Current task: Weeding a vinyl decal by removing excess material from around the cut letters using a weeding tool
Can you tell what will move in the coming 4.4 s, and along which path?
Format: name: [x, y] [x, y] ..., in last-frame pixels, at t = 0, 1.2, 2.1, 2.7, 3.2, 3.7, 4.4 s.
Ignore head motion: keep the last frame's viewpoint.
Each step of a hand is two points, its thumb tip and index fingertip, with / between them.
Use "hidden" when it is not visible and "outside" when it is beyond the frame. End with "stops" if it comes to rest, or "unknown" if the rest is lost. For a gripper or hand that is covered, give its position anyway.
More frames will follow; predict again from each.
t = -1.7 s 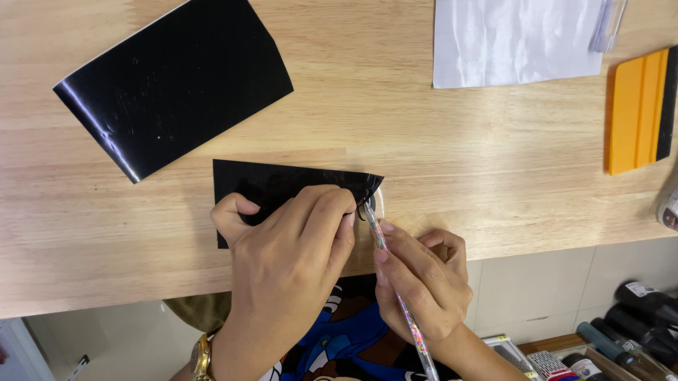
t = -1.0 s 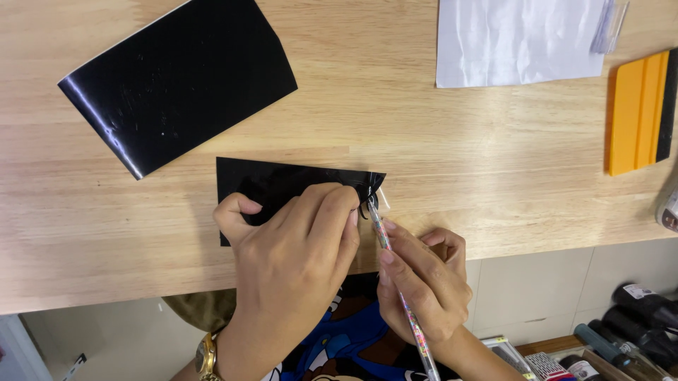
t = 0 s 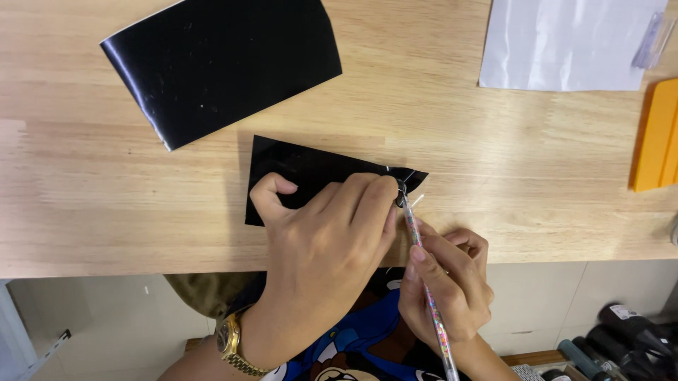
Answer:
colorful glitter weeding pen: [429, 288] [443, 297] [473, 295] [470, 289] [482, 293] [478, 250] [461, 239]
black vinyl lettering decal on clear backing: [326, 184] [333, 183] [332, 185] [338, 187] [337, 187] [342, 191] [344, 196]
left hand: [374, 191]/[383, 196] [379, 193]/[380, 206] [388, 205]/[383, 207] [399, 198]/[387, 207] [401, 202]/[389, 207] [403, 202]/[395, 213] [398, 214]/[389, 229]
right hand: [416, 259]/[415, 254] [427, 275]/[423, 265] [441, 262]/[435, 258] [443, 258]/[434, 255] [456, 265]/[450, 259] [437, 222]/[446, 230] [426, 207]/[436, 223]

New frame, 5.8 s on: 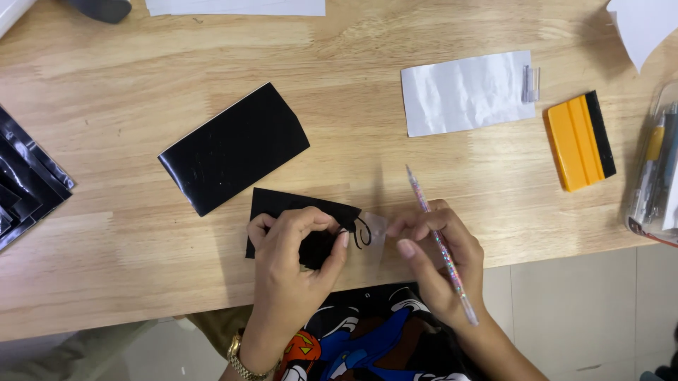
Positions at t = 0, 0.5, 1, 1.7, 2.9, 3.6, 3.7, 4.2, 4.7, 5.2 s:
colorful glitter weeding pen: [442, 247] [420, 246] [434, 243] [433, 243] [427, 241] [426, 240] [427, 240] [429, 239] [428, 239] [412, 255]
black vinyl lettering decal on clear backing: [316, 231] [313, 231] [316, 232] [326, 233] [318, 228] [317, 225] [317, 225] [317, 224] [315, 224] [310, 215]
left hand: [345, 233]/[329, 224] [336, 239]/[314, 219] [340, 243]/[325, 232] [323, 235]/[301, 220] [316, 249]/[289, 236] [306, 244]/[290, 233] [306, 244]/[288, 233] [301, 240]/[280, 228] [297, 238]/[279, 226] [343, 254]/[321, 231]
right hand: [402, 242]/[414, 243] [381, 238]/[400, 246] [393, 232]/[413, 241] [400, 235]/[409, 242] [396, 228]/[406, 237] [393, 230]/[405, 239] [391, 230]/[405, 240] [392, 228]/[408, 239] [391, 234]/[406, 236] [379, 244]/[389, 252]

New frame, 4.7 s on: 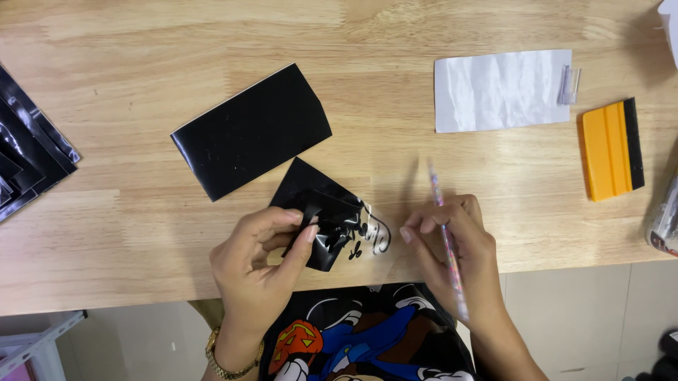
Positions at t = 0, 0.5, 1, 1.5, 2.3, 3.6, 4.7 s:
colorful glitter weeding pen: [448, 241] [429, 257] [444, 267] [438, 259] [448, 245] [437, 248] [410, 298]
black vinyl lettering decal on clear backing: [333, 218] [326, 208] [320, 205] [317, 205] [320, 205] [318, 209] [328, 217]
left hand: [312, 231]/[295, 218] [358, 250]/[338, 226] [350, 242]/[337, 215] [346, 240]/[334, 212] [352, 246]/[336, 207] [354, 248]/[333, 204] [320, 226]/[323, 201]
right hand: [409, 233]/[425, 237] [395, 242]/[406, 252] [414, 247]/[410, 241] [405, 244]/[403, 239] [418, 236]/[410, 232] [406, 243]/[396, 234] [388, 285]/[389, 295]

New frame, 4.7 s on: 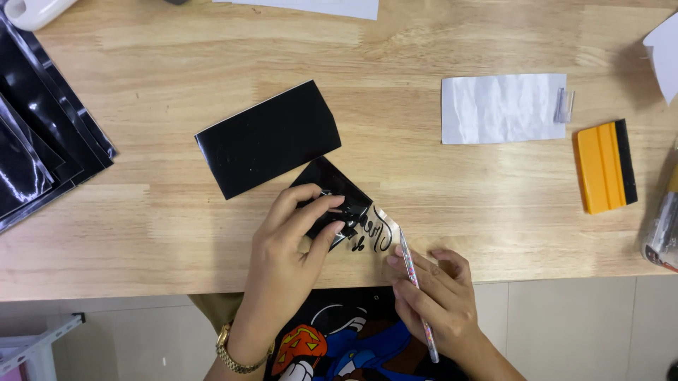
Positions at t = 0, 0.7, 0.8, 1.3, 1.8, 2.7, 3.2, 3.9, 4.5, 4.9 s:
colorful glitter weeding pen: [418, 295] [419, 296] [419, 295] [418, 294] [417, 294] [417, 294] [416, 294] [431, 294] [460, 282] [423, 258]
left hand: [337, 222]/[341, 198] [334, 226]/[338, 203] [333, 227]/[337, 202] [327, 234]/[327, 205] [320, 214]/[316, 200] [311, 206]/[309, 192] [306, 203]/[304, 187] [346, 252]/[315, 185] [344, 244]/[320, 184] [341, 249]/[318, 184]
right hand: [397, 283]/[398, 292] [397, 282]/[396, 289] [398, 283]/[397, 289] [395, 282]/[396, 289] [395, 280]/[395, 289] [397, 279]/[394, 289] [398, 280]/[393, 290] [403, 283]/[399, 287] [452, 276]/[434, 247] [406, 240]/[393, 245]

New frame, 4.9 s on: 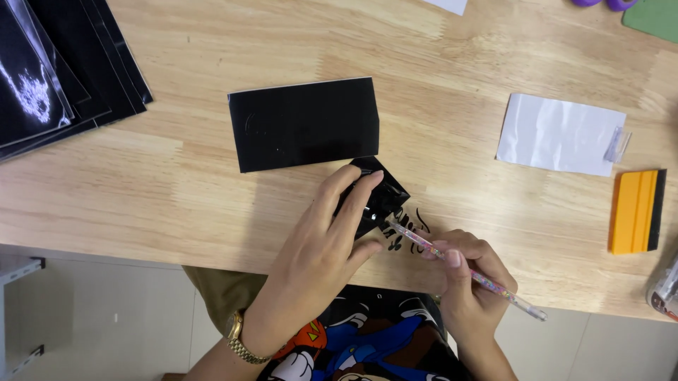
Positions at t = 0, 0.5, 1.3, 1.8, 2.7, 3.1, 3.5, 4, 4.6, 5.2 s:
colorful glitter weeding pen: [467, 271] [477, 256] [477, 238] [480, 239] [436, 290] [428, 293] [425, 291] [425, 291] [415, 290] [415, 290]
left hand: [381, 246]/[380, 176] [381, 241]/[375, 176] [376, 240]/[375, 170] [374, 236]/[374, 168] [373, 219]/[367, 172] [379, 221]/[365, 171] [379, 218]/[369, 170] [381, 220]/[371, 168] stops
right hand: [454, 249]/[435, 251] [456, 237]/[443, 240] [464, 220]/[445, 229] [470, 225]/[450, 234] [421, 278]/[424, 275] [419, 278]/[416, 274] [415, 276]/[414, 272] [417, 276]/[415, 272] [405, 277]/[403, 269] [407, 281]/[403, 270]

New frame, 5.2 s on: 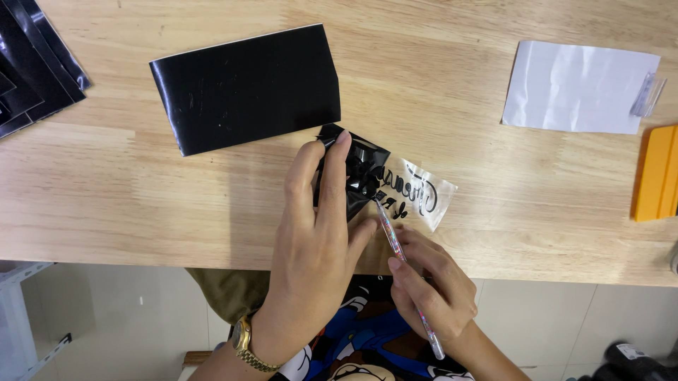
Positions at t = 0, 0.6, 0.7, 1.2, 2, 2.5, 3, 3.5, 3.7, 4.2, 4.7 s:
colorful glitter weeding pen: [409, 279] [430, 277] [446, 274] [481, 236] [478, 230] [465, 233] [467, 235] [459, 235] stops
black vinyl lettering decal on clear backing: [373, 181] [374, 181] [374, 182] [365, 180] [363, 187] [355, 197] [355, 192] stops
left hand: [369, 208]/[344, 140] [383, 220]/[342, 142] [384, 220]/[336, 141] [366, 221]/[328, 133] [321, 197]/[314, 143] [292, 210]/[303, 149] [310, 205]/[290, 158] [299, 180]/[286, 164] [296, 174]/[284, 163] [289, 168]/[277, 154] [284, 166]/[272, 153]
right hand: [400, 270]/[394, 258] [423, 269]/[420, 267] [437, 266]/[431, 263] [425, 237]/[455, 244] [429, 236]/[456, 237] [425, 236]/[443, 240] [425, 236]/[449, 249] [402, 236]/[437, 235] [402, 236]/[440, 239] stops

